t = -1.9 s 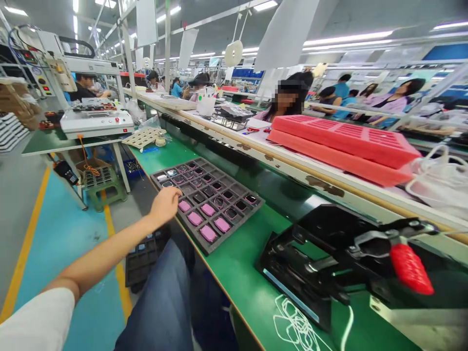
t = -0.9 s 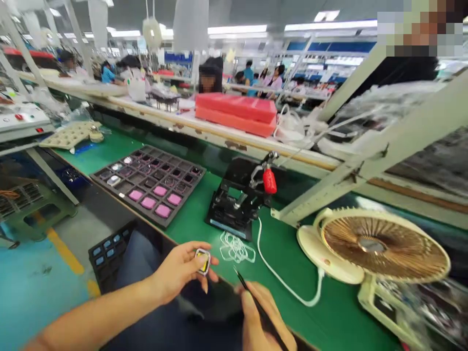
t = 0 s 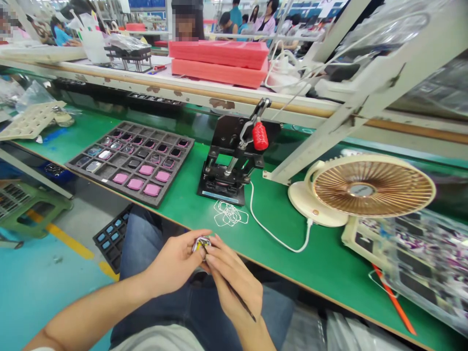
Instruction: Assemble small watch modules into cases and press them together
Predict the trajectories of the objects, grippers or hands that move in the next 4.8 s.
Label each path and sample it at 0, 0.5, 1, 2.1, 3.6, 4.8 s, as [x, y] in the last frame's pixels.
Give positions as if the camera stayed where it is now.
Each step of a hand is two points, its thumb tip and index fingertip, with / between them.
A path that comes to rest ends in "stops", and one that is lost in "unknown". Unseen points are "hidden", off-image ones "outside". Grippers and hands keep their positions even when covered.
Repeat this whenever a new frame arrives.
purple watch case with module: [201, 245] [204, 236] [200, 230] [209, 268] [221, 246] [237, 274]
black tweezers: [238, 295] [250, 282] [294, 224] hidden [235, 274] [255, 293]
clear protective film: hidden [225, 238] [257, 215] hidden hidden hidden
left hand: [213, 248]/[215, 233] [206, 231]/[211, 224] [199, 223]/[207, 220] [210, 258]/[210, 250] [223, 247]/[218, 233] [229, 273]/[227, 254]
right hand: [211, 265]/[206, 258] [229, 251]/[230, 246] [271, 215]/[260, 216] outside [227, 264]/[227, 263] [228, 284]/[233, 258]

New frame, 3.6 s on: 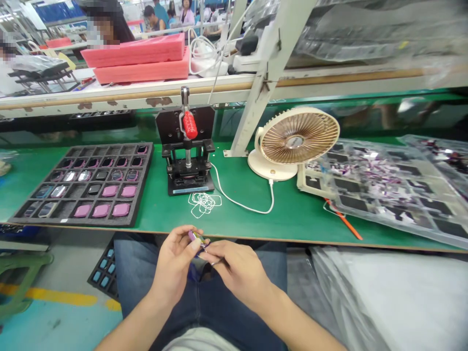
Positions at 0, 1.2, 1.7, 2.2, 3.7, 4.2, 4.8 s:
purple watch case with module: [197, 240] [218, 261] [229, 277] [239, 290] [212, 275] [206, 262] [210, 275]
black tweezers: [216, 261] [236, 271] hidden hidden [242, 317] [228, 300] [231, 297]
purple watch back cover: hidden hidden outside outside [214, 275] [207, 262] [210, 274]
left hand: [198, 241]/[193, 229] [210, 264]/[207, 244] unknown
right hand: [207, 255]/[205, 255] [212, 274]/[210, 247] outside outside [224, 291]/[216, 281] [216, 279]/[213, 263] [213, 281]/[212, 281]

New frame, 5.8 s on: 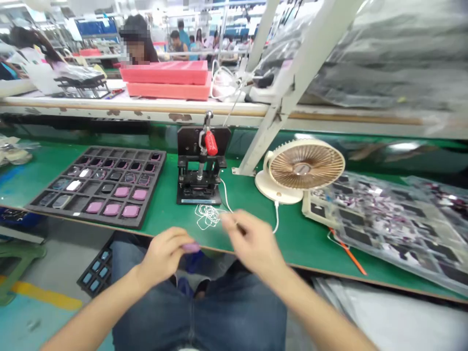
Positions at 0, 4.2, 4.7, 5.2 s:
purple watch case with module: [191, 248] [90, 189] stops
white watch case with module: hidden [58, 199] [149, 231] [193, 254]
black tweezers: [240, 228] [240, 219] [267, 245] [233, 290]
purple watch back cover: [191, 248] [90, 189] stops
left hand: [186, 242]/[199, 242] [70, 192]/[66, 192] [149, 226]/[154, 216] [205, 254]/[205, 241]
right hand: [219, 217]/[218, 225] [237, 211]/[233, 222] [240, 240]/[238, 238] [204, 270]/[199, 264]

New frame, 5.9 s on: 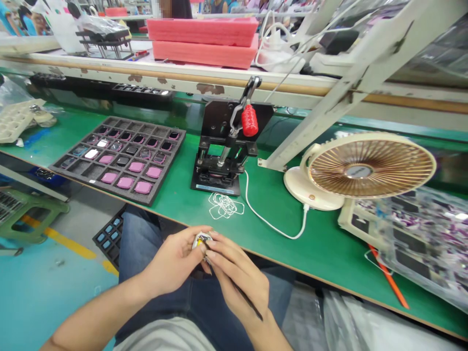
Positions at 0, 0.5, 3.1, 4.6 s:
white watch case with module: [203, 241] [201, 228] [188, 245] [218, 239]
black tweezers: [240, 291] [261, 272] hidden [245, 298]
left hand: [216, 245]/[216, 231] [200, 222]/[206, 215] [187, 240]/[190, 228] [212, 238]/[213, 226]
right hand: [214, 262]/[206, 256] [235, 239]/[235, 234] [358, 216]/[372, 218] [254, 275]/[246, 271]

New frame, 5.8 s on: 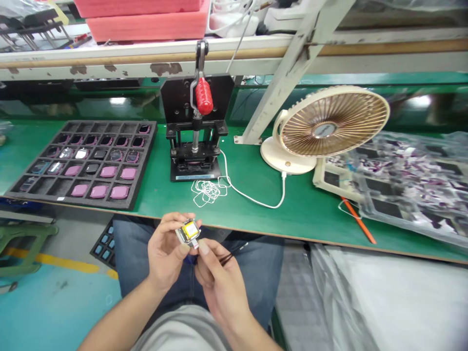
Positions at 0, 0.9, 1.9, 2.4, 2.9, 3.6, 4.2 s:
white watch case with module: [189, 231] [203, 241] hidden hidden [228, 267] [208, 278] [208, 278]
black tweezers: [230, 255] [225, 268] outside [243, 334] [232, 320] outside outside
stack of white plastic trays: [402, 300] [402, 300] [402, 300] [402, 300] [402, 300] [402, 300] [455, 338]
left hand: [187, 242]/[182, 228] [193, 244]/[197, 228] unknown
right hand: [202, 243]/[194, 253] [203, 253]/[211, 258] [249, 333]/[255, 325] outside [229, 325]/[228, 317] outside outside

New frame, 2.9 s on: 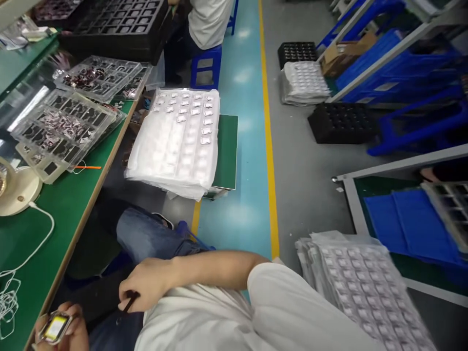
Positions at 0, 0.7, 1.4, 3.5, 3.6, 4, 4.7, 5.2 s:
white watch case with module: [56, 328] [97, 323] [112, 310] [173, 177] [172, 177] [177, 182] [139, 247] [70, 312]
black tweezers: [129, 301] [192, 205] [212, 191] hidden hidden [247, 179] [158, 249] [97, 298]
white watch back cover: hidden hidden hidden hidden hidden [237, 173] [145, 238] [78, 301]
stack of white plastic trays: [177, 138] [177, 138] [182, 142] [178, 129] [174, 128] [176, 136] [196, 148] [196, 148]
left hand: [53, 315]/[55, 317] [86, 327]/[89, 307] [104, 314]/[111, 296] [167, 171]/[169, 170] [166, 171]/[169, 170] [171, 178]/[173, 179] [144, 253]/[133, 239] [75, 315]/[69, 300]
right hand: [125, 313]/[130, 304] [187, 205]/[188, 200] [197, 178]/[203, 186] unknown

